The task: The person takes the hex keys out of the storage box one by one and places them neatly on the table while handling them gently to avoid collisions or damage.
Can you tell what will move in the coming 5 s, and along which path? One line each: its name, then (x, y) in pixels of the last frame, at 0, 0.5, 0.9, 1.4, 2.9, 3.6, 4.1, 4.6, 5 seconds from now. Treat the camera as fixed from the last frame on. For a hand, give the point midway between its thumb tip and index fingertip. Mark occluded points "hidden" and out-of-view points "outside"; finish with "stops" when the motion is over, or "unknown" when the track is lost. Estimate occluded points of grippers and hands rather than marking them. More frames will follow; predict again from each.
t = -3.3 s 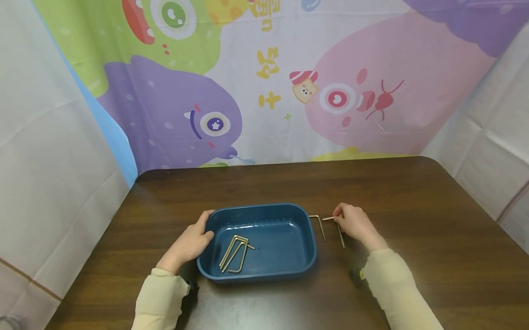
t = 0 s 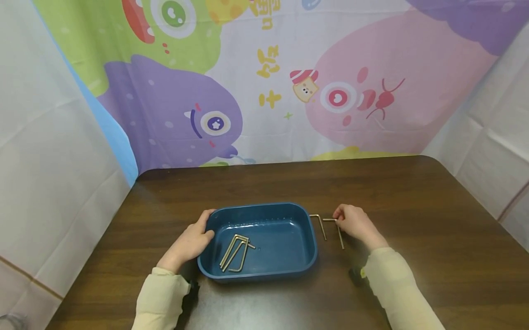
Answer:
right hand: (330, 217) (329, 217) (329, 216) (328, 210) (297, 219) (290, 225) (281, 232) (270, 240) (260, 245)

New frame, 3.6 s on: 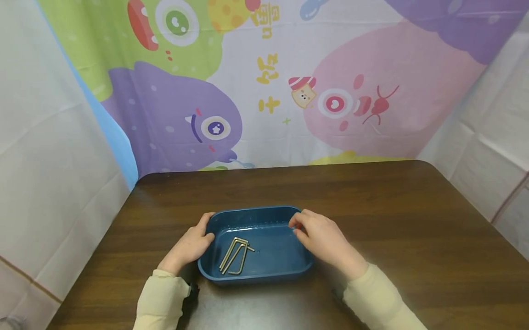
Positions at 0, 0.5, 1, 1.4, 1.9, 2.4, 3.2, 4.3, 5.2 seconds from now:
gold L-shaped hex key: (243, 261) (243, 261) (243, 261) (243, 261) (243, 261) (243, 261) (246, 245) (250, 242) (246, 267)
right hand: (289, 227) (280, 234) (269, 241) (260, 246) (246, 253) (238, 257) (228, 263) (235, 260) (246, 262)

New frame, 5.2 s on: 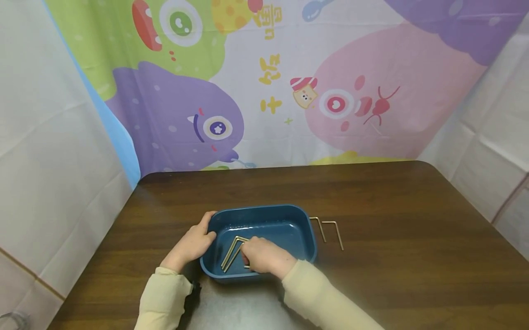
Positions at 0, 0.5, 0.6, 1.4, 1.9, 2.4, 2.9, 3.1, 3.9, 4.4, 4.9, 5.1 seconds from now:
gold L-shaped hex key: (247, 266) (247, 266) (247, 265) hidden hidden hidden hidden hidden hidden (267, 244) (271, 238) (274, 238)
right hand: (248, 261) (248, 260) (248, 260) (243, 242) (243, 237) (243, 234) (248, 232) (250, 232) (254, 232) (263, 227) (267, 221) (269, 219)

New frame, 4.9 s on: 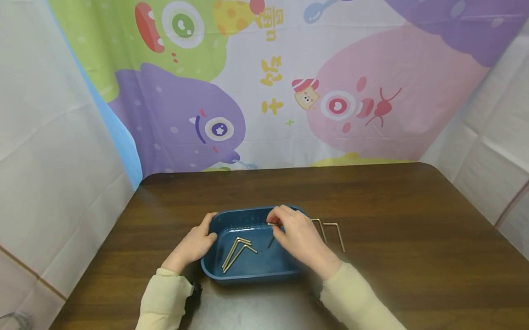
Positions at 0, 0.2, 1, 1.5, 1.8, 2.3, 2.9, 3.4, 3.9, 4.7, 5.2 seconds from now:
gold L-shaped hex key: (272, 239) (275, 239) (292, 229) (306, 226) (316, 225) (325, 226) (337, 226) (342, 229) (348, 233) (354, 238) (354, 239)
right hand: (268, 222) (270, 220) (279, 210) (293, 206) (301, 205) (311, 206) (320, 207) (326, 212) (332, 216) (338, 220) (340, 222)

